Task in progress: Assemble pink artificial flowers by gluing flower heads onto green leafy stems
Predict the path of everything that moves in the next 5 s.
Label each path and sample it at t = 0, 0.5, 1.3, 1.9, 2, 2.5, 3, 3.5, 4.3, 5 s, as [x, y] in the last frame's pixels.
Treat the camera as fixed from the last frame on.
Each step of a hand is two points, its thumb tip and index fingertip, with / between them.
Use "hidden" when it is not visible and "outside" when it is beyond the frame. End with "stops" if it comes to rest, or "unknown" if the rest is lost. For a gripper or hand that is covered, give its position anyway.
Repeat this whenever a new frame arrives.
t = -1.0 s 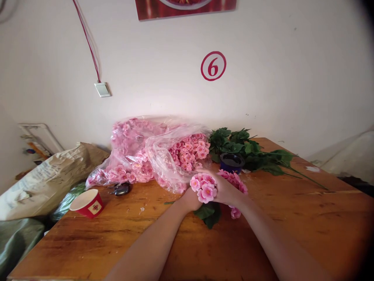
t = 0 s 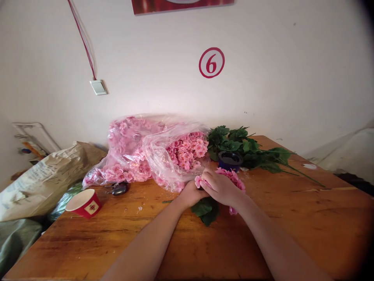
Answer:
green leafy stem with pink blossoms: [207, 206] [207, 209] [211, 200] [215, 193] stops
pink flower head: [200, 181] [201, 184] [209, 178] [233, 150] [232, 151] [236, 150] [241, 154] [236, 164] [225, 179] [223, 179]
left hand: [212, 194]/[214, 187] [210, 190]/[214, 187] [211, 190]/[211, 186] [211, 189]/[213, 194] stops
right hand: [203, 183]/[204, 185] [199, 189]/[199, 181] [207, 177]/[208, 179] [228, 147]/[229, 148] [227, 149]/[227, 150] [230, 148]/[232, 149] [234, 151]/[235, 152] [232, 161]/[234, 161] [223, 178]/[225, 178] [221, 181]/[220, 177]

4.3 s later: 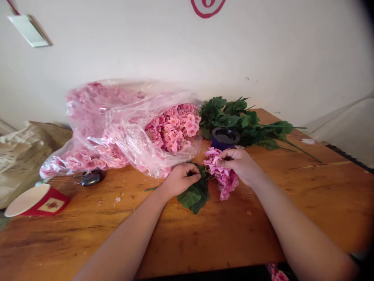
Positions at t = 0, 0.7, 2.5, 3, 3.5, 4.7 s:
green leafy stem with pink blossoms: [206, 180] [206, 178] [203, 168] [158, 144] [158, 136] hidden
left hand: [199, 176]/[200, 178] [199, 176]/[200, 178] [191, 165]/[190, 165] unknown
right hand: [214, 162]/[217, 161] [212, 166]/[211, 161] [248, 142]/[248, 139] [179, 198]/[177, 201] [202, 173]/[204, 188] [319, 143]/[306, 140]

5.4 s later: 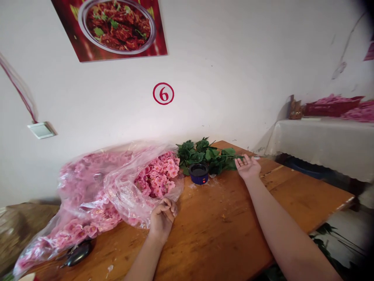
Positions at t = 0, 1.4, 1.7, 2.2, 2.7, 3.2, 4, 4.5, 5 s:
green leafy stem: [227, 158] [175, 200] [177, 202] [182, 202] [183, 206] [186, 206] [183, 209] [183, 214] [180, 208]
left hand: [169, 207]/[168, 206] [183, 204]/[183, 202] [186, 207]/[186, 214] unknown
right hand: [252, 156]/[246, 154] [184, 209]/[185, 213] [193, 180]/[192, 184] [190, 184]/[186, 184] [183, 198]/[186, 198] [189, 205]/[187, 204] [180, 211]/[183, 215] [179, 207]/[185, 211] [181, 200]/[186, 206]

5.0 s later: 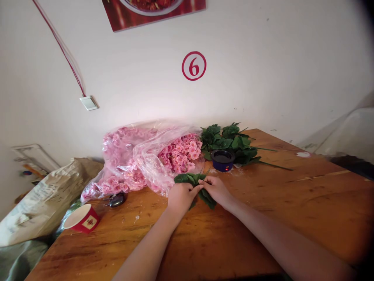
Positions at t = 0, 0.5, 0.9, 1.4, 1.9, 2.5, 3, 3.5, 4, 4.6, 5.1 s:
green leafy stem: [198, 187] [200, 187] [199, 186] [199, 185] [200, 188] [200, 194] [203, 195] [203, 197] [201, 195] [201, 192] [200, 197]
pink flower head: hidden hidden hidden hidden hidden hidden hidden [188, 157] [191, 172] [190, 176] [193, 179]
left hand: [201, 186]/[191, 198] [201, 188]/[199, 187] [198, 185]/[199, 185] [197, 185]/[196, 188] [197, 186]/[200, 189] [201, 195]/[199, 191] [198, 195]/[200, 194] [200, 194]/[201, 192] [198, 185]/[195, 190] [195, 183]/[198, 184] [192, 186]/[197, 181]
right hand: [200, 181]/[204, 188] [200, 183]/[204, 189] [200, 183]/[200, 184] [200, 179]/[202, 185] [201, 182]/[203, 188] [199, 184]/[201, 189] [200, 171]/[195, 165] [194, 165]/[194, 166] [195, 180]/[195, 179] [194, 179]/[192, 177] [190, 193]/[187, 179]

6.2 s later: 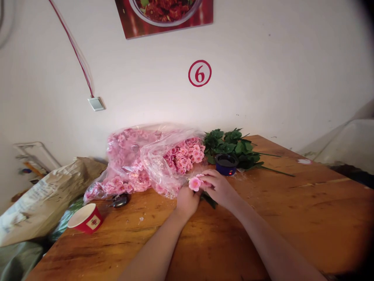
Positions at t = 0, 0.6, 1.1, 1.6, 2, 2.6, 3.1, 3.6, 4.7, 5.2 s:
pink flower head: [198, 183] [195, 187] [207, 174] [227, 152] [224, 152] [228, 153] [216, 170] [212, 175] [213, 173] [212, 176]
left hand: [200, 189]/[201, 186] [199, 191]/[202, 191] [201, 190]/[202, 192] [199, 189]/[201, 192] [200, 188]/[201, 193] [199, 186]/[200, 183] [202, 189]/[201, 192] stops
right hand: [203, 184]/[196, 179] [202, 188]/[189, 184] [210, 175]/[206, 177] [222, 150]/[222, 153] [221, 151]/[220, 151] [224, 151]/[224, 151] [217, 171]/[216, 167] [211, 174]/[211, 172] [208, 182]/[208, 173] [210, 184]/[208, 175]

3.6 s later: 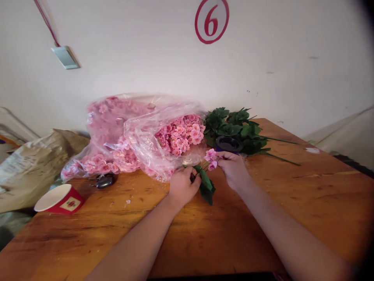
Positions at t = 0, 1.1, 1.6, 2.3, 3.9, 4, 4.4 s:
green leafy stem: [203, 181] [205, 179] [204, 180] [204, 182] [192, 172] [194, 171] [201, 169]
pink flower head: [212, 159] [212, 157] [210, 161] [207, 163] [199, 142] [203, 143] [209, 143]
left hand: [197, 175]/[196, 178] [199, 175]/[198, 178] [197, 177]/[197, 179] [194, 181]/[198, 179] [190, 163]/[193, 166] [188, 162]/[192, 164] [182, 158]/[187, 154]
right hand: [211, 158]/[211, 156] [206, 167]/[206, 157] [207, 169]/[206, 159] [207, 172]/[204, 166] [208, 156]/[208, 163] [209, 155]/[211, 163] [211, 155]/[212, 161]

